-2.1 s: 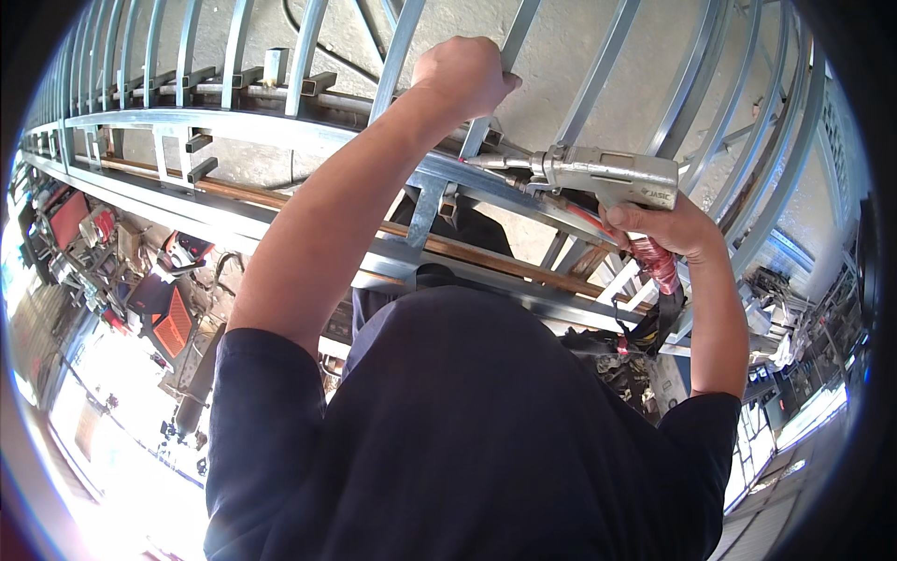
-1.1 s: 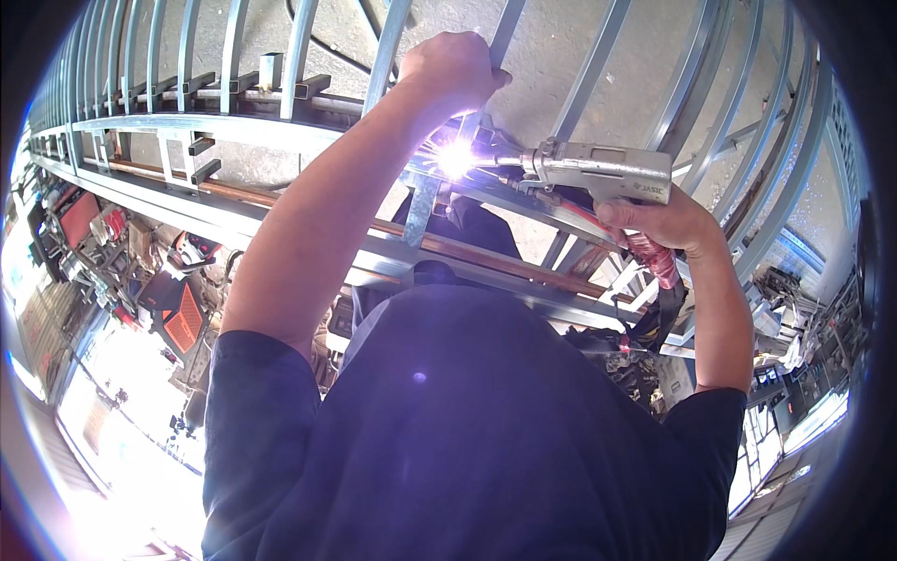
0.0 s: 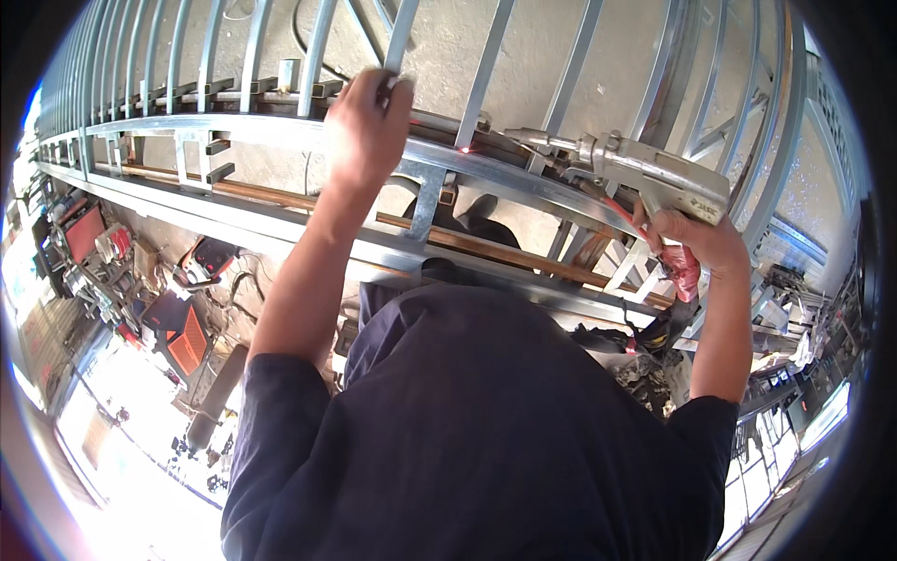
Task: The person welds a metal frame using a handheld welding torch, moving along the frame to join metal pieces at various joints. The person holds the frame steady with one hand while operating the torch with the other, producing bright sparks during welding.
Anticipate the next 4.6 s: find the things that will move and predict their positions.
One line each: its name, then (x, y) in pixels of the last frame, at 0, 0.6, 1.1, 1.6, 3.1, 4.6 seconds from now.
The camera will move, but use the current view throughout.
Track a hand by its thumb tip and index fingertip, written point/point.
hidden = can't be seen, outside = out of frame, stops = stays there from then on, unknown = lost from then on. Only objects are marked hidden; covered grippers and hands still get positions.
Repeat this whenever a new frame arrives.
silver welding torch with red grip: (656, 178) (659, 289) (456, 265) (413, 240) (424, 247) (471, 263)
left hand: (415, 87)/(397, 78) (434, 188)/(363, 144) (430, 199)/(392, 155) (425, 205)/(403, 162) stops
right hand: (654, 226)/(641, 191) (620, 335)/(623, 310) (455, 298)/(457, 234) (430, 265)/(411, 213) (437, 276)/(425, 217) (475, 292)/(477, 236)

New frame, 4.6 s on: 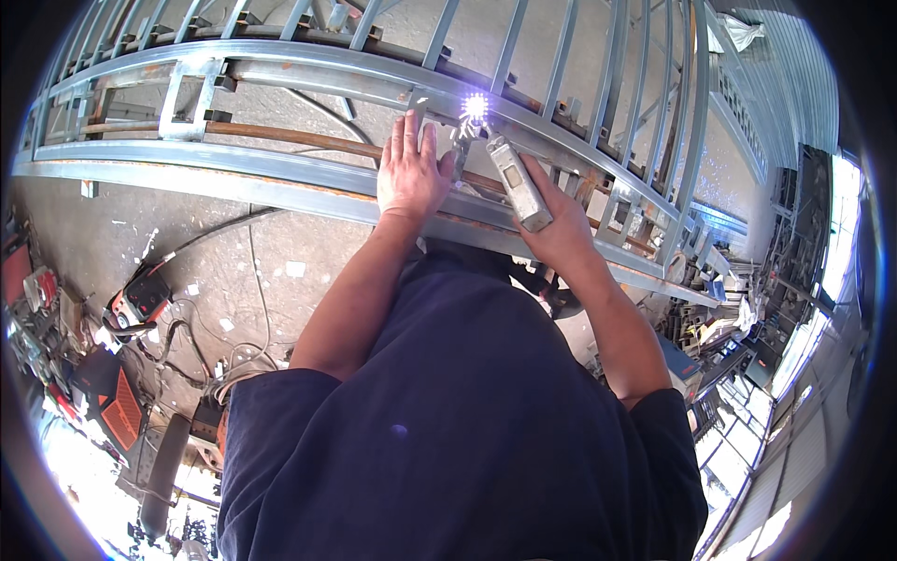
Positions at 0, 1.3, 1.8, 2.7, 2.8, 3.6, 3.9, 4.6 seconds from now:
silver welding torch with red grip: (517, 182) (601, 142) (495, 129) (495, 135) (495, 136) (519, 136) (555, 160) (550, 161)
left hand: (450, 154)/(426, 122) (240, 172)/(236, 202) (236, 176)/(236, 212) stops
right hand: (517, 216)/(526, 150) (607, 196)/(598, 175) (516, 162)/(481, 145) (513, 164)/(487, 158) (514, 166)/(489, 159) (537, 173)/(521, 167) (569, 189)/(552, 180) (564, 194)/(549, 185)

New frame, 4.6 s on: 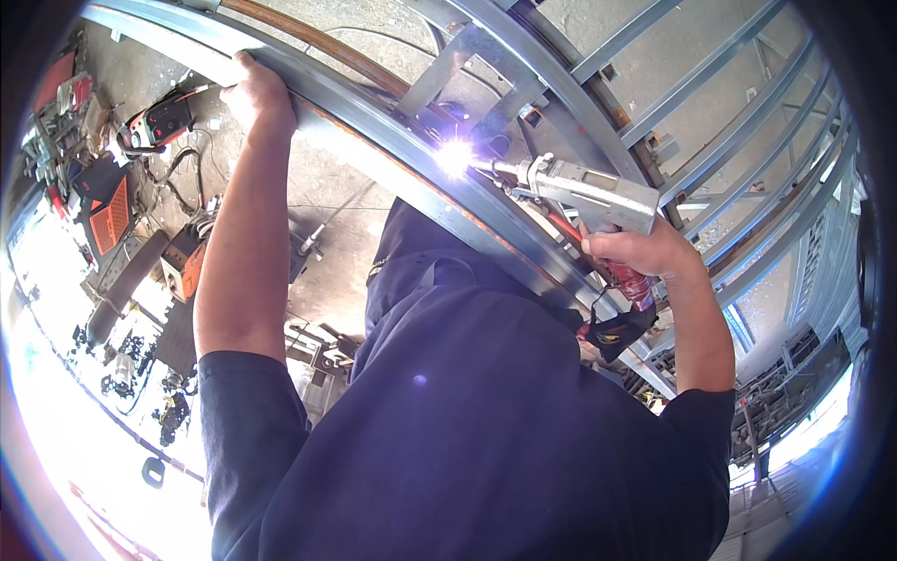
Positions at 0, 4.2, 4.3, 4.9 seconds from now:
silver welding torch with red grip: (597, 196) hidden hidden (749, 234)
left hand: (240, 51)/(240, 87) (573, 350)/(577, 326) (572, 352)/(573, 331) (665, 85)/(644, 65)

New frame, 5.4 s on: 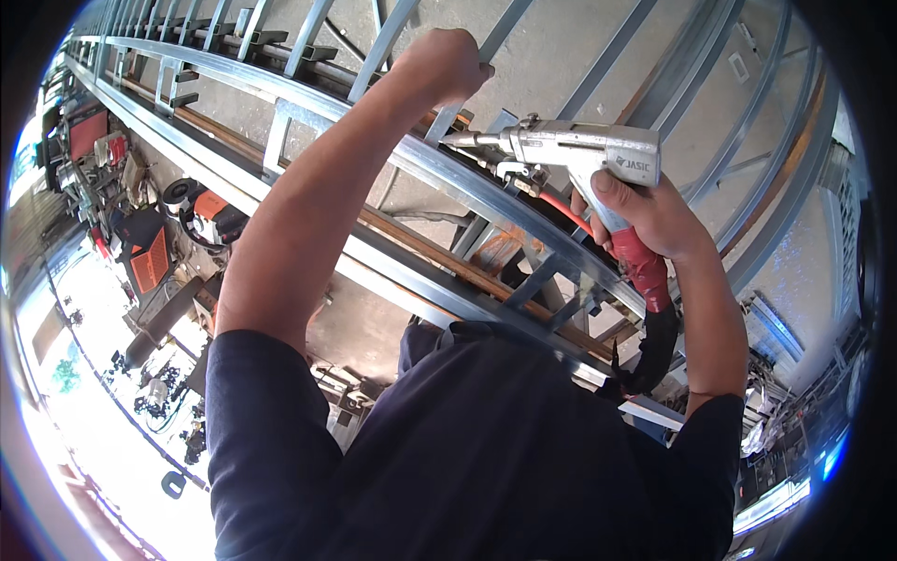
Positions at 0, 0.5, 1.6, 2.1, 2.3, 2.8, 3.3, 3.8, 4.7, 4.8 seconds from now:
silver welding torch with red grip: (589, 154) (566, 149) (569, 156) (577, 159) (582, 161) (655, 217) (642, 217) (641, 217) (667, 233) (686, 244)
left hand: (489, 73)/(462, 69) (493, 71)/(467, 69) (491, 68)/(466, 69) (489, 68)/(467, 70) (489, 67)/(467, 69) (531, 58)/(514, 48) (567, 119)/(543, 109) (567, 117)/(541, 104) (562, 114)/(533, 101) (564, 110)/(537, 92)
right hand: (594, 174)/(569, 162) (568, 172)/(545, 158) (569, 185)/(550, 170) (575, 192)/(557, 173) (579, 194)/(561, 176) (653, 244)/(634, 226) (644, 250)/(626, 232) (641, 251)/(624, 227) (670, 266)/(651, 243) (687, 277)/(668, 252)

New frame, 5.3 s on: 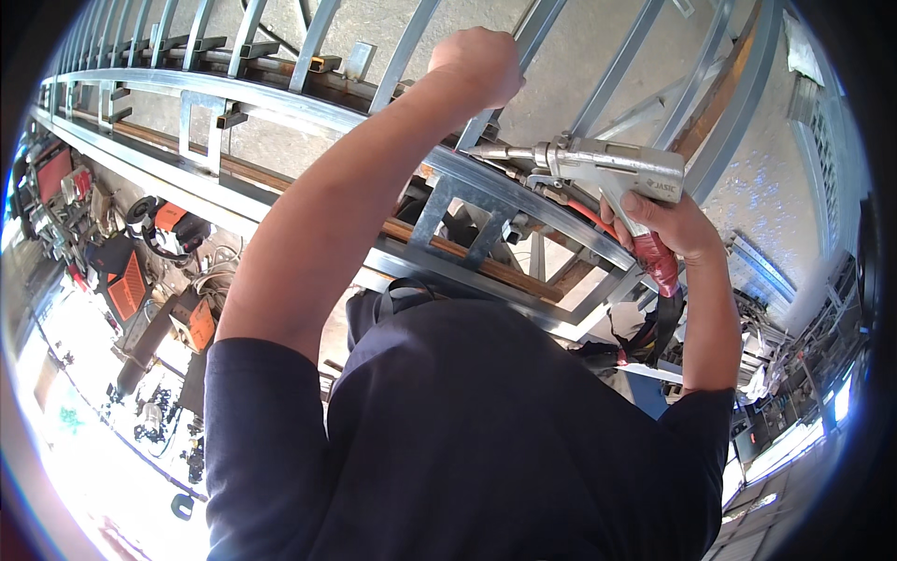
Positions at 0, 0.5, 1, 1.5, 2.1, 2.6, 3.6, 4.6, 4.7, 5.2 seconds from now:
silver welding torch with red grip: (619, 170) (610, 165) (607, 166) (611, 171) (615, 180) (663, 216) (661, 235) (646, 222) stops
left hand: (523, 83)/(490, 68) (516, 79)/(483, 63) (518, 80)/(487, 64) (518, 80)/(485, 64) (511, 87)/(481, 77) (511, 77)/(490, 70) (580, 107)/(541, 95) (580, 107)/(544, 99) stops
right hand: (620, 196)/(602, 185) (611, 194)/(592, 182) (607, 195)/(589, 181) (610, 202)/(592, 186) (618, 212)/(609, 210) (658, 248)/(652, 232) (658, 264)/(644, 241) (646, 252)/(625, 226) stops

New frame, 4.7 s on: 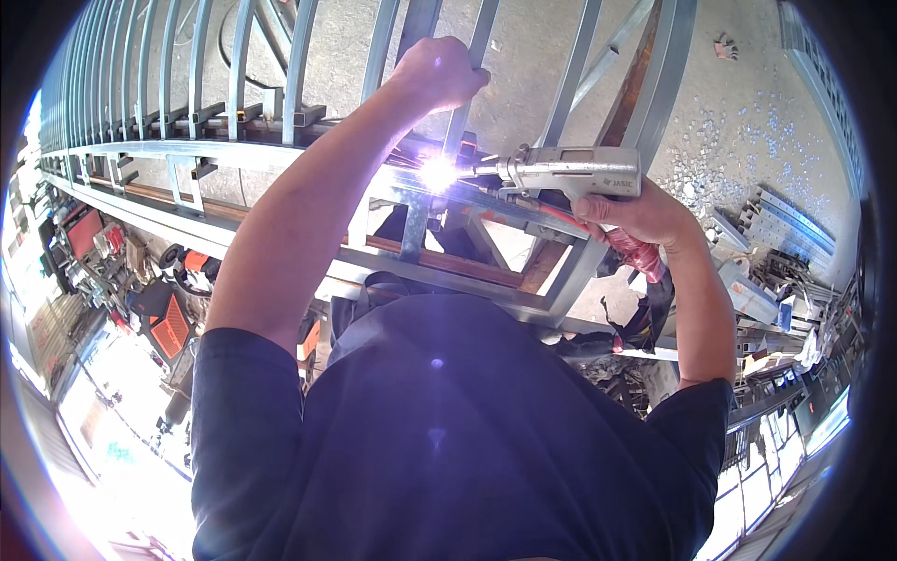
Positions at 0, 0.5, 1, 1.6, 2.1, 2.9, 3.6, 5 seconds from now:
silver welding torch with red grip: (577, 174) (583, 177) (586, 179) (588, 194) (582, 182) (601, 278) (482, 317) (397, 300)
left hand: (486, 75)/(454, 81) (483, 74)/(452, 84) (485, 76)/(455, 83) (474, 60)/(442, 71) (369, 237)/(360, 226) (400, 225)/(353, 185) (403, 216)/(368, 174) (397, 210)/(374, 169)
right hand: (575, 208)/(561, 183) (580, 212)/(568, 187) (588, 214)/(575, 193) (589, 231)/(578, 201) (576, 218)/(573, 197) (581, 315)/(597, 264) (492, 350)/(487, 292) (410, 319)/(394, 279)

